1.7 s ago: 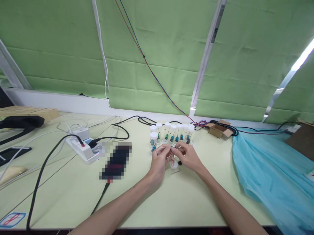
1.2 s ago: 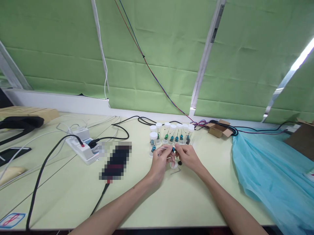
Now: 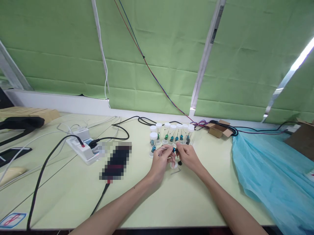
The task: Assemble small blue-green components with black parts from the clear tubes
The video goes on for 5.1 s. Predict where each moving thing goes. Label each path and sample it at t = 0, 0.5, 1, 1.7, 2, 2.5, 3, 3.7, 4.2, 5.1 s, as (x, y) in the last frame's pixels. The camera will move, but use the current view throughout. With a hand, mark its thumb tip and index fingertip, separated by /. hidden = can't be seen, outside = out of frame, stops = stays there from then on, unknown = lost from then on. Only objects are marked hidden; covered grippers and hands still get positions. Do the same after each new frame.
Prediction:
right hand: (177, 143)/(180, 157) (172, 149)/(176, 153) (176, 144)/(181, 158) (174, 146)/(177, 156) (177, 143)/(179, 157) (174, 146)/(177, 156) (177, 144)/(179, 156) (175, 145)/(178, 157) (177, 143)/(179, 155) (175, 145)/(178, 157)

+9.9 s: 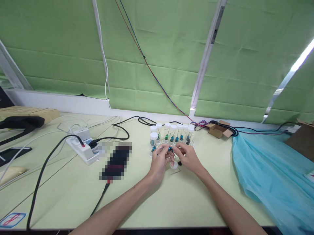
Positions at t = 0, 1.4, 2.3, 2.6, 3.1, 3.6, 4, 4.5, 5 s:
blue-green component with thin stem: (171, 149) (173, 150) (170, 147) (170, 151) (168, 152) (169, 152) (173, 153) (176, 153) (181, 148)
left hand: (170, 145)/(170, 150) (174, 145)/(173, 151) (175, 147)/(173, 149) (174, 151)/(172, 153) (171, 151)/(170, 152) (171, 152)/(172, 152) (176, 154)/(177, 152) (179, 155)/(181, 150) (179, 155)/(178, 149)
right hand: (174, 148)/(177, 155) (175, 147)/(179, 156) (179, 142)/(179, 151) (180, 144)/(180, 148) (180, 154)/(175, 153) (181, 143)/(176, 141) (181, 141)/(176, 142) (181, 144)/(178, 147) (185, 138)/(184, 139)

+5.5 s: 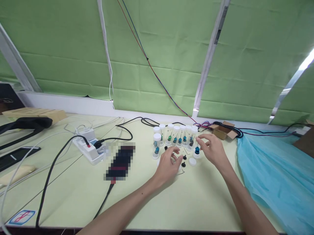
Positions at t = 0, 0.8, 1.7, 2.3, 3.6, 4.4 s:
blue-green component with thin stem: (197, 149) (198, 151) (180, 152) (189, 138) (180, 149) (180, 150)
left hand: (182, 156)/(181, 151) (182, 155)/(181, 153) (178, 157)/(178, 145) (175, 157)/(176, 147) (179, 160)/(181, 148) (179, 161)/(181, 149)
right hand: (197, 137)/(197, 139) (198, 138)/(196, 143) (181, 139)/(181, 144) (200, 125)/(198, 129) (189, 135)/(189, 136) (189, 136)/(188, 136)

